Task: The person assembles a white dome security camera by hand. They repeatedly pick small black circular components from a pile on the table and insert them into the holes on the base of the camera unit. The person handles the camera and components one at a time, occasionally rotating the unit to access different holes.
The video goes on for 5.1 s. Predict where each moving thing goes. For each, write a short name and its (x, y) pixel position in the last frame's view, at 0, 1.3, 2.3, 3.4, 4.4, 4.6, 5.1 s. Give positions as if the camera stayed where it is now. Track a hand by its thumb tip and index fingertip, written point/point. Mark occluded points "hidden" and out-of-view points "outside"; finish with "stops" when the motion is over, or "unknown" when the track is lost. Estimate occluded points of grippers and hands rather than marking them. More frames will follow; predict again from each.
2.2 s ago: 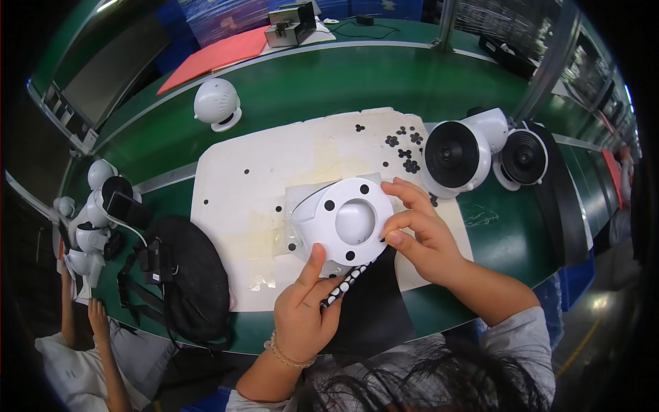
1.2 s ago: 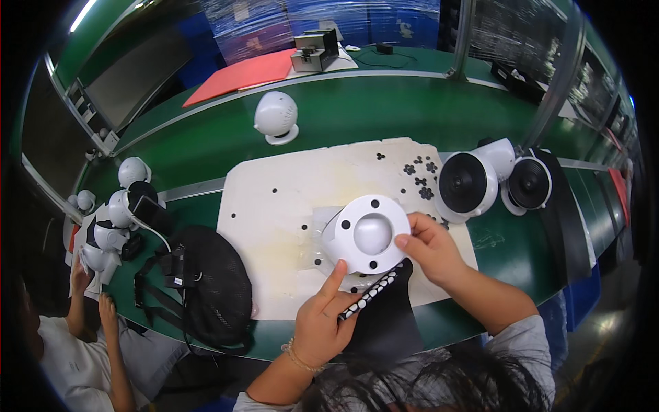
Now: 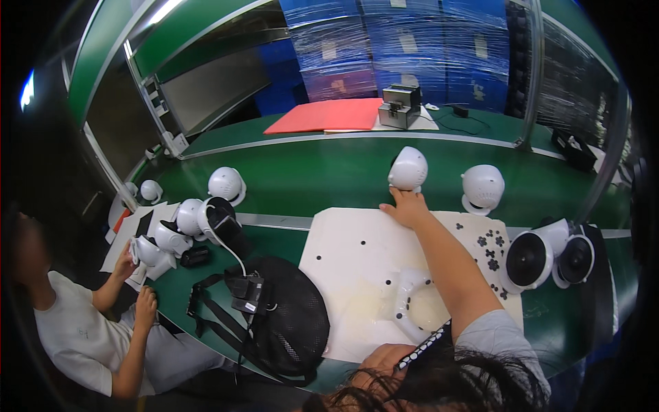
white dome camera: (408, 170) (456, 296) (456, 296) (458, 294) (452, 300) (451, 301) (443, 304)
black sheet of adhesive dots: (430, 352) (439, 368) (436, 365) (440, 350) (433, 357) stops
left hand: (408, 365)/(413, 348) (410, 361)/(407, 354) (406, 354)/(393, 350) (420, 341)/(424, 329) (406, 354)/(411, 345) (407, 354)/(415, 343) (409, 353)/(418, 342)
right hand: (384, 206)/(393, 185) (469, 351)/(469, 322) (467, 346)/(481, 316) (486, 274)/(495, 227) (478, 292)/(487, 271) (474, 291)/(489, 252) (456, 295)/(468, 252)

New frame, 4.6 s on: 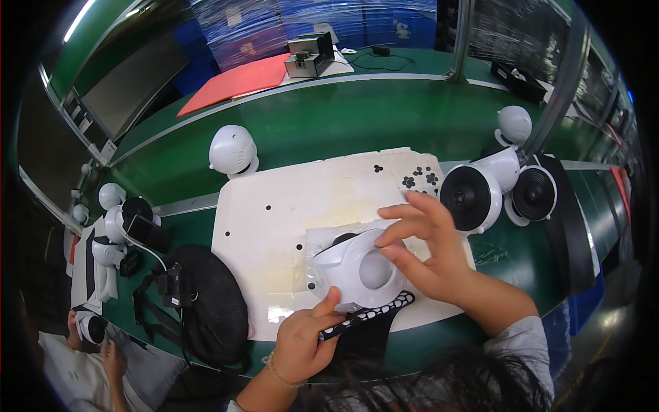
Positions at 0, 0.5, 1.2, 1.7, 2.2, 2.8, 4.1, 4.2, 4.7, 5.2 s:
white dome camera: (356, 270) (340, 278) (345, 279) (344, 275) (347, 274) (361, 271) (297, 120) (308, 119) (331, 125) (331, 125)
white dome camera: (233, 151) (233, 151) (233, 151) (233, 151) (233, 151) (233, 151) (233, 151) (233, 151) (391, 119) (394, 124)
black sheet of adhesive dots: (367, 330) (366, 331) (365, 336) (364, 335) (364, 338) (369, 330) (377, 327) (382, 328) (378, 332) (371, 334)
left hand: (335, 329)/(336, 318) (336, 328)/(339, 317) (337, 327)/(345, 314) (339, 327)/(346, 315) (340, 326)/(347, 314) (337, 325)/(342, 316) (342, 339)/(358, 325) (344, 339)/(361, 324) (349, 338)/(361, 320) (352, 333)/(361, 317)
right hand: (389, 252)/(395, 201) (368, 259)/(369, 204) (379, 301)/(380, 295) (380, 302)/(374, 294) (375, 321)/(370, 310) (403, 283)/(402, 277) (336, 152)/(330, 148) (337, 154)/(333, 148) (373, 154)/(393, 144) (411, 103)/(420, 102)

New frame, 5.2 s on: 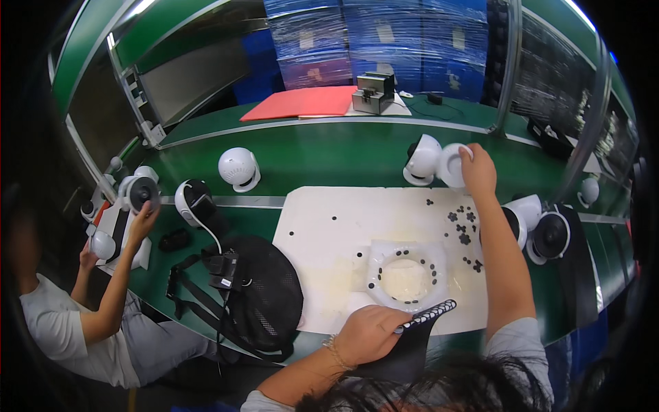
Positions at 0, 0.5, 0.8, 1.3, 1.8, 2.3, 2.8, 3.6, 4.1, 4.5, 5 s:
white dome camera: (455, 165) (413, 265) (419, 263) (419, 263) (419, 263) (419, 263) (416, 271) (420, 265) (413, 269) stops
left hand: (396, 331)/(409, 315) (398, 330)/(397, 319) (393, 324)/(387, 319) (386, 320)/(377, 315) (383, 319)/(374, 314) (394, 315)/(391, 309) (387, 332)/(394, 319) (387, 332)/(395, 316) (386, 333)/(397, 316) (385, 331)/(397, 315) (387, 327)/(398, 314)
right hand: (462, 151)/(468, 151) (432, 244)/(426, 244) (434, 314)/(435, 293) (440, 315)/(442, 303) (449, 310)/(446, 302) (434, 318)/(429, 298) (449, 253)/(452, 209) (444, 257)/(452, 222) (424, 257)/(430, 223) (423, 261)/(428, 230) (429, 294)/(428, 286)

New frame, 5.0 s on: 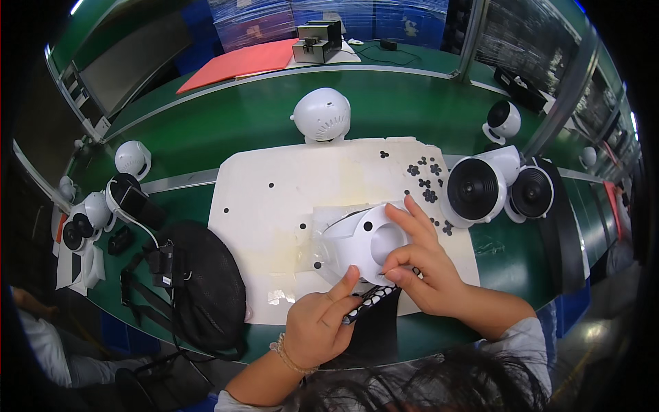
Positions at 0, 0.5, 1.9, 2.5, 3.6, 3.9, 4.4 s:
white dome camera: (364, 245) (364, 245) (374, 242) (370, 205) (390, 107) stops
white dome camera: (321, 115) (321, 115) (321, 115) (321, 115) (436, 126) (367, 232) (372, 242)
black sheet of adhesive dots: (373, 319) (371, 319) (375, 315) (374, 311) (379, 305) (373, 320) (368, 322)
left hand: (345, 313)/(354, 299) (344, 312)/(355, 298) (342, 312)/(349, 300) (340, 315)/(347, 300) (354, 312)/(357, 295) (354, 318)/(352, 304) (343, 309)/(332, 305)
right hand: (389, 276)/(387, 267) (385, 273)/(384, 272) (410, 264)/(409, 257) (401, 211)/(391, 193) (437, 116)/(443, 111) (395, 198)/(389, 192) (390, 307)/(386, 279)

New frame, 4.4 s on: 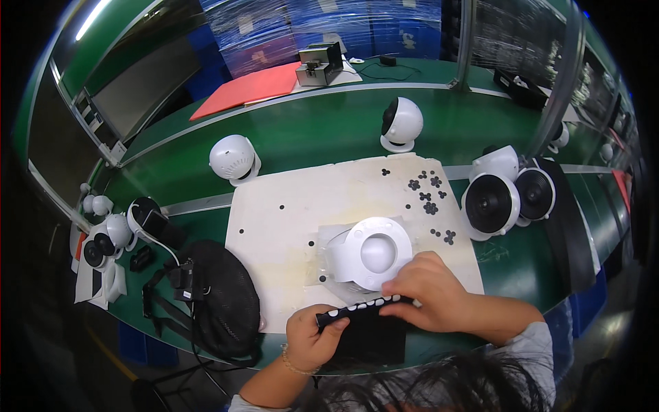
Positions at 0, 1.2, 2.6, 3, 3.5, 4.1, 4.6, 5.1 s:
white dome camera: (369, 254) (369, 254) (370, 256) (365, 252) (354, 257) (355, 254) (356, 254) (364, 254)
left hand: (347, 317)/(337, 313) (338, 315)/(324, 311) (355, 325)/(351, 314) stops
right hand: (388, 313)/(381, 287) (408, 289)/(408, 251) (401, 235)/(407, 179) (404, 235)/(399, 202) (372, 242)/(366, 196) (389, 280)/(387, 275) (386, 289)/(383, 280) (378, 321)/(373, 316)

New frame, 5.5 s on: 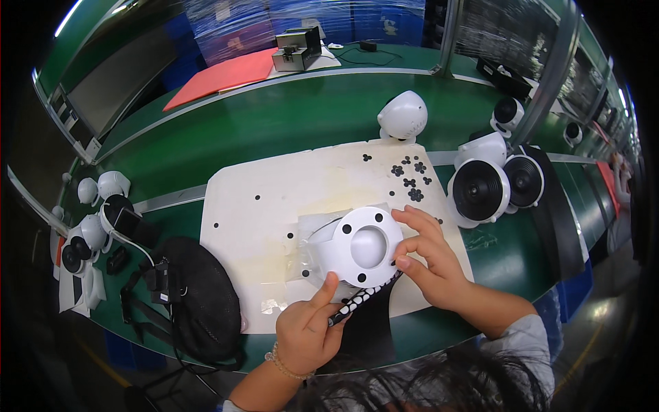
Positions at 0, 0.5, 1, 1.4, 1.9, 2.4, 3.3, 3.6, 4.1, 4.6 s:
white dome camera: (355, 247) (361, 245) (348, 151) (360, 107) (388, 108) stops
white dome camera: (403, 116) (403, 116) (403, 116) (403, 116) (456, 115) (340, 219) (355, 250) stops
black sheet of adhesive dots: (367, 314) (363, 319) (367, 313) (370, 311) (376, 312) (375, 324) (366, 339) (360, 334) (359, 318) (370, 319)
left hand: (339, 313)/(334, 308) (335, 315)/(332, 307) (340, 324)/(339, 310) (341, 330)/(345, 308) (353, 324)/(352, 309) (355, 332)/(354, 313) (345, 320)/(335, 315) (344, 319)/(333, 314) (342, 324)/(345, 308) (344, 318)/(345, 304)
right hand: (398, 265)/(397, 257) (403, 276)/(403, 259) (371, 165)/(368, 147) (361, 147)/(364, 145) (438, 128)/(445, 122) (396, 171)/(382, 167) (372, 323)/(364, 306) (375, 319)/(367, 318) (379, 346)/(364, 344) (392, 248)/(393, 221)

